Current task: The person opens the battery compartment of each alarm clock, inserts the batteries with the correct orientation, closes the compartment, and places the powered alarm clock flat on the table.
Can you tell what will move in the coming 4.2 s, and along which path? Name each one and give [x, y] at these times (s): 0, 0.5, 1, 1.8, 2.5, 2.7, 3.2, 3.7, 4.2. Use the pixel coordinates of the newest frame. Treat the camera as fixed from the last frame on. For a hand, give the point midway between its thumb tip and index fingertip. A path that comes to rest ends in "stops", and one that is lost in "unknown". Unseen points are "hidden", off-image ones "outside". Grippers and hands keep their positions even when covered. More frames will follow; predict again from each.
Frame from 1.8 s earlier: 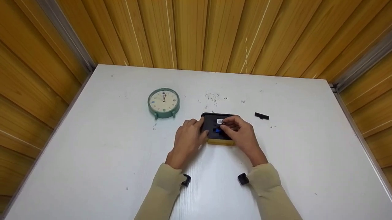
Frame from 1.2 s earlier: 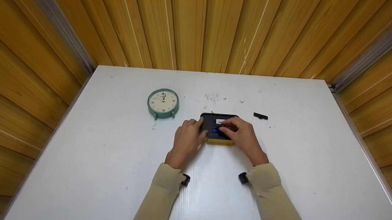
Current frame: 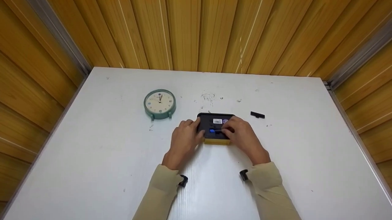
right hand: [225, 132] [228, 130] [227, 130] [227, 129] [226, 130] [226, 130] [227, 130] [237, 123] [262, 118]

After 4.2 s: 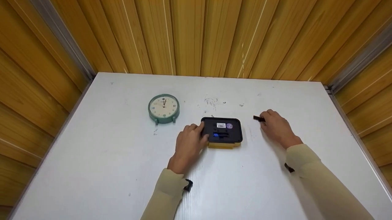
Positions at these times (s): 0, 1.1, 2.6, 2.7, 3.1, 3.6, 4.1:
black battery cover: [260, 119] [258, 119] [250, 114] [248, 114] [238, 120] [228, 128] [222, 132]
right hand: [265, 122] [263, 123] [255, 119] [253, 120] [243, 126] [233, 133] [227, 137]

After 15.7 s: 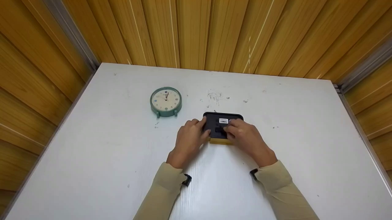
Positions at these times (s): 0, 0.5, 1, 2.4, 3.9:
right hand: [230, 133] [230, 133] [230, 134] [228, 133] [222, 139]

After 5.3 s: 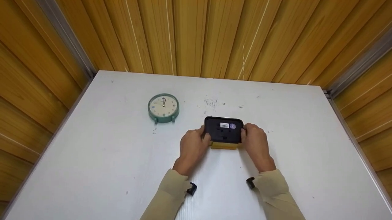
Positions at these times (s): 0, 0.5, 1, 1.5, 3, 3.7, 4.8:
yellow rectangular alarm clock with black back: [224, 132] [225, 130] [223, 127] [225, 127] [230, 129] [231, 130] [237, 130]
left hand: [209, 131] [212, 128] [213, 121] [219, 120] [222, 136] [225, 147] [231, 145]
right hand: [246, 132] [249, 132] [244, 136] [240, 138] [245, 127] [244, 128] [256, 126]

